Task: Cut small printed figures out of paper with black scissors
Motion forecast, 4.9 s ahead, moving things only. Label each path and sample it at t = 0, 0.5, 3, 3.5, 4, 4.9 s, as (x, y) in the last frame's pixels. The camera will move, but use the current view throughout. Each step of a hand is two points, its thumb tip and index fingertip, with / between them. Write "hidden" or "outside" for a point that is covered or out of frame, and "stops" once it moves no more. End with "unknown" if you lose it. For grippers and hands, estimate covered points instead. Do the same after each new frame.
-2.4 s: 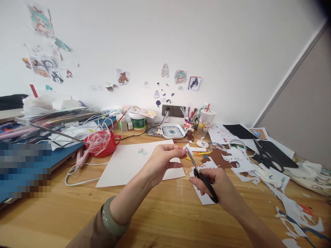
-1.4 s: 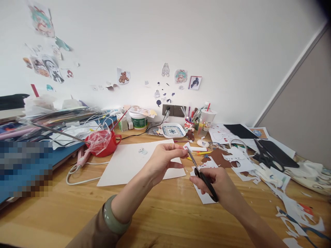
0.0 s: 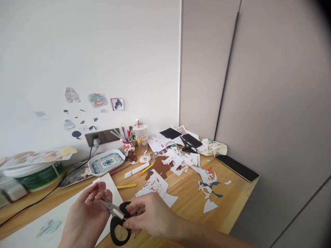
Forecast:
black-handled scissors: (118, 216) (136, 202) (145, 208) (145, 207) (142, 207) (140, 206)
small printed paper piece: (99, 180) (116, 170) (129, 172) (129, 171) (125, 171) (124, 169)
left hand: (102, 187)/(99, 185) (118, 175)/(110, 179) (126, 177)/(125, 177) (128, 177)/(125, 177) (124, 177)/(122, 175) (123, 175)/(121, 175)
right hand: (121, 231)/(120, 226) (219, 164)/(223, 160) (232, 172)/(234, 164) (239, 163)/(234, 159) (223, 150)/(218, 148) (257, 171)/(252, 163)

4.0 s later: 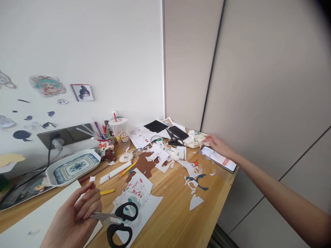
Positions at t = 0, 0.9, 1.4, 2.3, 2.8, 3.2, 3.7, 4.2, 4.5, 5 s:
black-handled scissors: (117, 220) (114, 221) (113, 221) (113, 222) (82, 229) outside (83, 226) (82, 234) (86, 230) (83, 235)
small printed paper piece: (93, 179) (90, 178) (90, 178) (90, 179) (73, 190) (54, 202) (18, 225) (23, 227) (20, 228) (37, 232)
right hand: (208, 141)/(204, 139) (238, 159)/(234, 152) (235, 166)/(230, 156) (223, 163)/(230, 152) (106, 228)/(107, 205) outside/(22, 242) outside/(74, 224) outside/(75, 240) outside/(78, 237) outside/(71, 241)

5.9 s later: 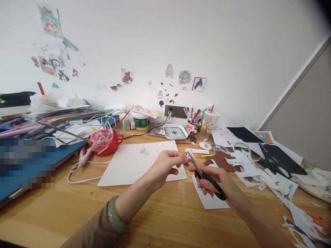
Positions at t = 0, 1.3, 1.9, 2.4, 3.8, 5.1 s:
right hand: (196, 179)/(189, 170) (201, 180)/(191, 173) (203, 183)/(192, 174) (203, 184)/(193, 174) (199, 184)/(191, 171) (199, 183)/(191, 172)

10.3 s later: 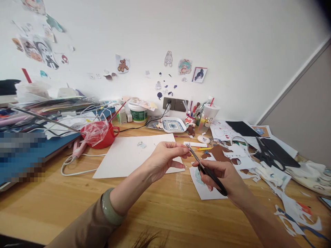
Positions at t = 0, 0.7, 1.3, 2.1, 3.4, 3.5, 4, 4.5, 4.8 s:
black-handled scissors: (203, 169) (203, 168) (203, 168) (209, 159) (206, 160) (206, 161) (204, 162) (205, 158) (205, 158)
small printed paper piece: (188, 149) (188, 148) (188, 148) (194, 159) (196, 166) (196, 166) (195, 166) hidden hidden
left hand: (190, 149)/(190, 151) (189, 148)/(189, 151) (189, 149)/(189, 150) (194, 158)/(193, 160) (196, 164)/(195, 164) (197, 164)/(195, 165) (194, 163)/(196, 165) (180, 175)/(184, 179) (174, 189)/(179, 188)
right hand: (197, 176)/(190, 163) (197, 176)/(190, 164) (198, 177)/(191, 165) (198, 164)/(199, 151) (197, 167)/(197, 154) (197, 167)/(197, 154) (197, 169)/(196, 155) (199, 165)/(197, 154) (198, 166)/(197, 155)

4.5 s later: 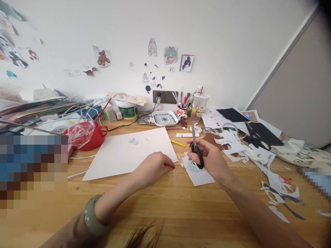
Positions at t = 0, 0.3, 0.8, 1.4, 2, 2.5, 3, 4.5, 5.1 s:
left hand: (173, 166)/(177, 169) (168, 180)/(173, 178) (173, 175)/(169, 180) (173, 173)/(176, 176) outside/(170, 220) outside/(161, 243) outside (176, 147)/(185, 143) (177, 148)/(185, 145)
right hand: (189, 154)/(187, 143) (188, 155)/(187, 145) (188, 154)/(187, 144) (189, 155)/(188, 144) (187, 155)/(186, 145) (186, 155)/(185, 145) (186, 156)/(185, 145) (183, 150)/(182, 145) (182, 152)/(181, 147)

